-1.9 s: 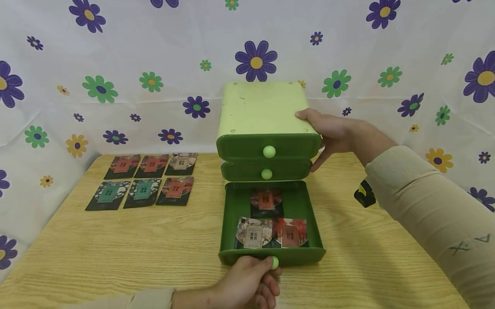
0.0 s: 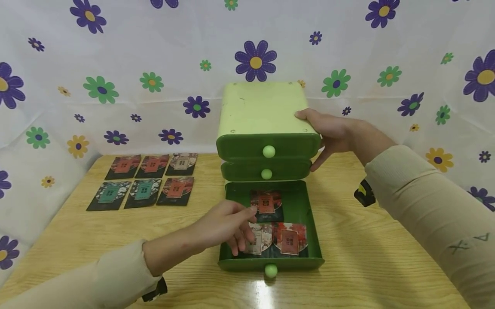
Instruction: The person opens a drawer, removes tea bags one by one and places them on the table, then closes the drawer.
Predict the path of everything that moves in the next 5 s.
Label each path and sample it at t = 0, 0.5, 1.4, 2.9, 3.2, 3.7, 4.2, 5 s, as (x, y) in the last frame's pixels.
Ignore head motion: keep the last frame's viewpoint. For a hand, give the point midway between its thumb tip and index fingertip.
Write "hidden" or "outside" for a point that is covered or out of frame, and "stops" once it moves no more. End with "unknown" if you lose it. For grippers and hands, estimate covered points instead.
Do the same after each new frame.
beige and black tea bag: (258, 239) (258, 239) (256, 240) (206, 209) (181, 211) (140, 213) (103, 225) (89, 230)
left hand: (249, 212) (250, 210) (240, 220) (196, 189) (172, 190) (132, 191) (103, 202) (91, 209)

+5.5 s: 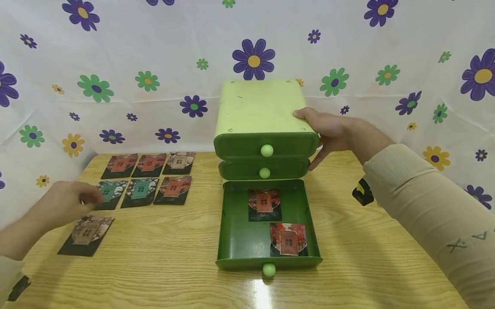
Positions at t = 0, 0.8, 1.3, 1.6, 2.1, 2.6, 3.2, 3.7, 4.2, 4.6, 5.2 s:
bright red and black tea bag: (288, 239) (288, 239) (288, 239) (288, 239) (291, 240) (290, 244) (291, 242) (273, 221) (229, 215) (190, 212) (147, 226)
left hand: (103, 201) (195, 207) (246, 220) (261, 219) (269, 229) (274, 230) (282, 221) (263, 199) (220, 192) (186, 190) (152, 204)

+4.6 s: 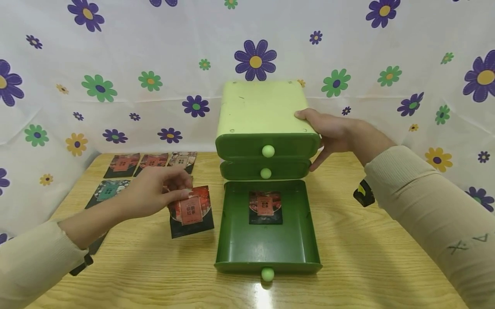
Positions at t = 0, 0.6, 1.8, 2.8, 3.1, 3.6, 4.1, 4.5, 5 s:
bright red and black tea bag: (191, 211) (148, 225) (130, 229) (131, 215) stops
dark red and black tea bag: (265, 208) (265, 208) (265, 208) (265, 208) (268, 208) (271, 209) (274, 201) (270, 201) (219, 196)
left hand: (187, 190) (154, 203) (139, 203) (251, 210) (259, 210) (256, 213) (255, 204) (249, 201) (209, 194)

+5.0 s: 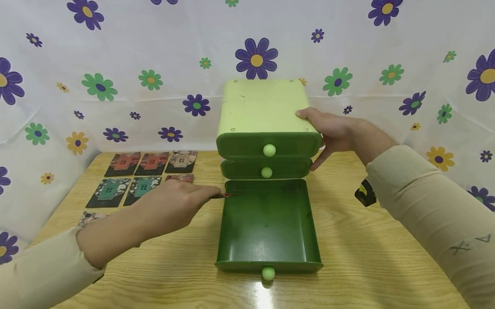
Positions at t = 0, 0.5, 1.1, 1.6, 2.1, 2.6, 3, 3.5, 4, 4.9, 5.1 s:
dark red and black tea bag: (220, 196) (179, 210) (172, 236) (171, 231) (170, 223) stops
left hand: (210, 194) (174, 209) (170, 239) (173, 236) (172, 227) (183, 236) (206, 249) (228, 260) (239, 277) (266, 281) (270, 274)

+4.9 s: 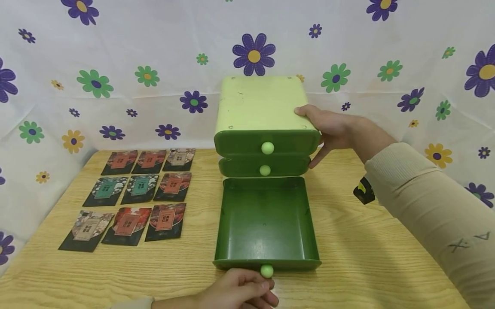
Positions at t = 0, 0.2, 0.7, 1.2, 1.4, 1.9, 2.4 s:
green plastic drawer: (266, 222) (267, 222) (267, 217) (268, 206) (268, 204) (265, 197) hidden
left hand: (263, 278) (267, 270) (269, 258) (269, 235) (268, 229) (264, 214) unknown

